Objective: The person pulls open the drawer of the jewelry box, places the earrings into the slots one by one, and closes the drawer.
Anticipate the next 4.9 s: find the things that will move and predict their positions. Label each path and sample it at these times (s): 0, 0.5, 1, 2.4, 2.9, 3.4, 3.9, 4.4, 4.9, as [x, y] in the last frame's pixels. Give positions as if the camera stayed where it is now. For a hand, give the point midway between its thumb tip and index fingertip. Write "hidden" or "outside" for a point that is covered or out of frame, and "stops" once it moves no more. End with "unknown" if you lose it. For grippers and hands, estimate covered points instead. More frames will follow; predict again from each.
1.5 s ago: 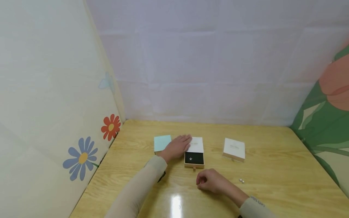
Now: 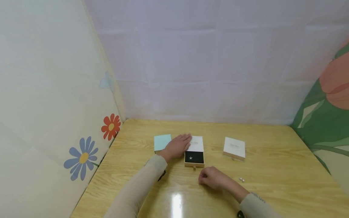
silver star earring: hidden [198, 171] [197, 164] [197, 160] stops
right hand: [202, 185] [201, 173] [200, 164] [200, 161] stops

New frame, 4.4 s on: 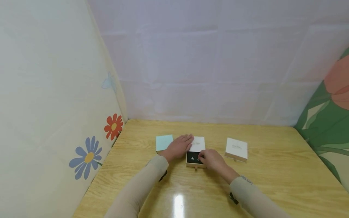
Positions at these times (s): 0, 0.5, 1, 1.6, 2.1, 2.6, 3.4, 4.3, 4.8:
right hand: [202, 161] [202, 159] [204, 161] [202, 169] [198, 173] [197, 172] [195, 172] [195, 169] [196, 167]

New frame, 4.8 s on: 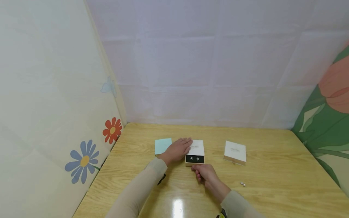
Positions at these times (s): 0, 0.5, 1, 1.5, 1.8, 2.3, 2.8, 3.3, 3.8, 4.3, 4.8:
right hand: [195, 170] [194, 169] [195, 168] [195, 166] [195, 165] [195, 163] [195, 161] [195, 160] [195, 160] [196, 162] [212, 162]

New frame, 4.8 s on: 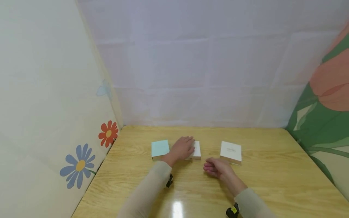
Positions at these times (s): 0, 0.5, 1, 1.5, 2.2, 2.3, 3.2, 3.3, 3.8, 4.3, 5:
left hand: [197, 144] [212, 147] [229, 152] [232, 152] [235, 153] [235, 153] [232, 153] [231, 154] [233, 150] unknown
right hand: [209, 162] [222, 163] [230, 165] [232, 163] [231, 164] [231, 164] [231, 167] [231, 167] [231, 169] stops

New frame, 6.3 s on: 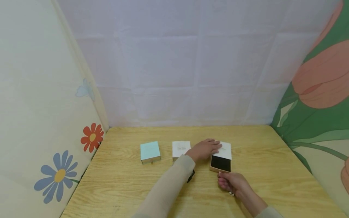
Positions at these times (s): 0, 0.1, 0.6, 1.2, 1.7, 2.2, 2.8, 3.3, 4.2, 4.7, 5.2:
right hand: [221, 178] [221, 178] [222, 178] [224, 179] [231, 182] [231, 188] [231, 191] [232, 191] [236, 194] stops

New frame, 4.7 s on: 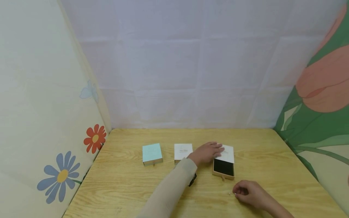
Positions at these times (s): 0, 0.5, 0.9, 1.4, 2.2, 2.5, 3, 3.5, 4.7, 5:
pearl earring: [235, 194] [235, 193] [234, 189] [233, 183] [229, 173] [226, 170] [224, 168] [221, 167] stops
right hand: [238, 197] [238, 195] [237, 193] [237, 188] [232, 178] [230, 174] [227, 171] [224, 170] stops

